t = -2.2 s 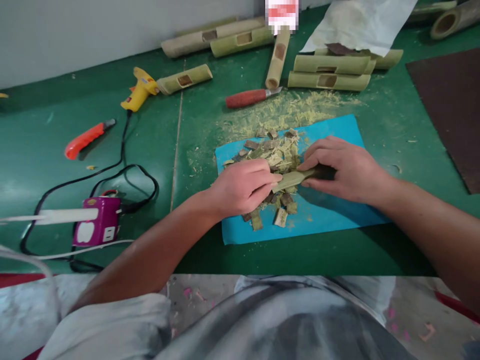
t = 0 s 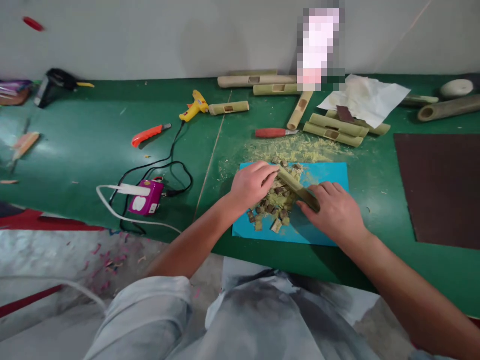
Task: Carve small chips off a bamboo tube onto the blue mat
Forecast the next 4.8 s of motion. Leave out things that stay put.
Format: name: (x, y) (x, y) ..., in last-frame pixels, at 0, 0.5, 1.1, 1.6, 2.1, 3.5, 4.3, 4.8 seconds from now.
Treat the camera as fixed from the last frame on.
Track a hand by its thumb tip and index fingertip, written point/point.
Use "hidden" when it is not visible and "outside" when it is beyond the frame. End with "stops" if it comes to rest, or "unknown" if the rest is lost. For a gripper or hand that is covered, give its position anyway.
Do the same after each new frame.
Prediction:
small dark blade: (269, 177) (263, 173) hidden hidden (272, 165) (272, 165) hidden hidden
left hand: (275, 173)/(279, 169) (270, 169)/(274, 165) (275, 173)/(276, 169) (277, 176)/(279, 173) (278, 177)/(278, 177) (279, 177)/(277, 181) stops
right hand: (301, 201)/(308, 193) (297, 196)/(303, 189) (294, 194)/(296, 190) stops

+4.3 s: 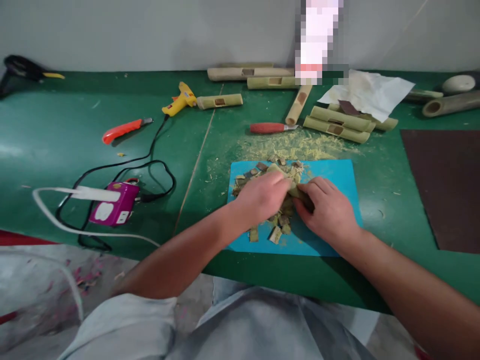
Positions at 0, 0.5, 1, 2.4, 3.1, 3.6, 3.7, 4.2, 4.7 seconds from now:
left hand: (281, 180)/(279, 185) (281, 178)/(278, 183) (281, 178)/(278, 184) (285, 183)/(287, 181) (276, 172)/(277, 168) (278, 177)/(278, 179) (279, 177)/(279, 179) (279, 177)/(278, 181) (279, 178)/(277, 183)

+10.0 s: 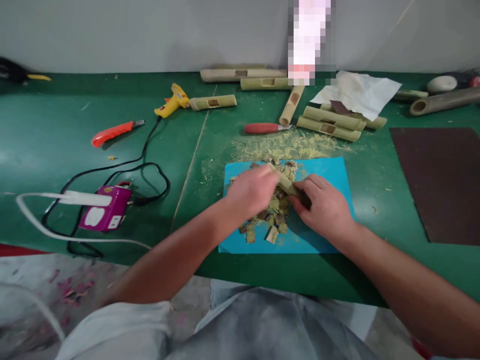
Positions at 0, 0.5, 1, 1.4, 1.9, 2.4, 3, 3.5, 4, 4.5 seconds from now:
small dark blade: hidden hidden hidden hidden hidden (253, 170) (245, 167) (248, 161) (254, 169) hidden
left hand: (275, 178)/(275, 181) (277, 181)/(274, 186) (274, 178)/(274, 181) (271, 174)/(270, 177) (272, 176)/(272, 179) (262, 166)/(265, 164) (257, 164)/(260, 161) (260, 159)/(264, 158) (266, 167)/(270, 166) (265, 175)/(271, 168)

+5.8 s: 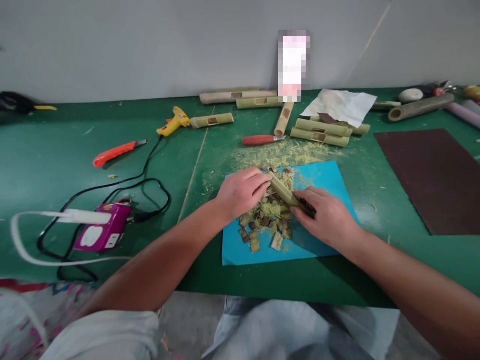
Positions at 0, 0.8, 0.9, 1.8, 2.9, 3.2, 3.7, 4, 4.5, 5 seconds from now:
left hand: (268, 185)/(273, 179) (276, 187)/(279, 185) (283, 194)/(284, 194) (278, 190)/(279, 190) (277, 189)/(275, 193) (275, 191)/(274, 193) (278, 191)/(274, 196) (277, 192)/(274, 198) (272, 188)/(270, 192) (274, 188)/(269, 193)
right hand: (295, 208)/(292, 199) (294, 208)/(292, 202) (294, 208)/(292, 203) (294, 208)/(292, 200) (293, 208)/(292, 202) (294, 210)/(298, 210) stops

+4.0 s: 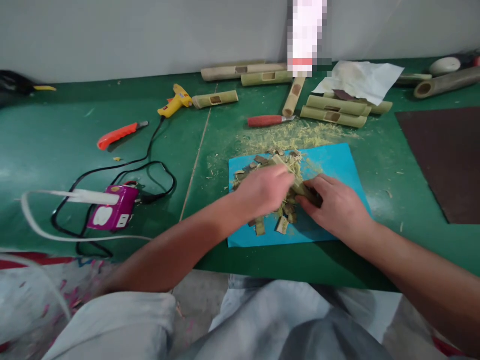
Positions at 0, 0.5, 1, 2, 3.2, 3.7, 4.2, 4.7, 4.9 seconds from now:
left hand: (285, 176)/(280, 183) (279, 172)/(277, 176) (281, 171)/(275, 177) (282, 175)/(277, 181) (276, 174)/(281, 170) (279, 182)/(278, 183) (276, 187)/(275, 184) (276, 181)/(273, 180) (279, 186)/(276, 182)
right hand: (301, 196)/(305, 196) (301, 197)/(304, 195) (301, 197)/(304, 196) (300, 197)/(304, 195) (311, 198)/(302, 190) stops

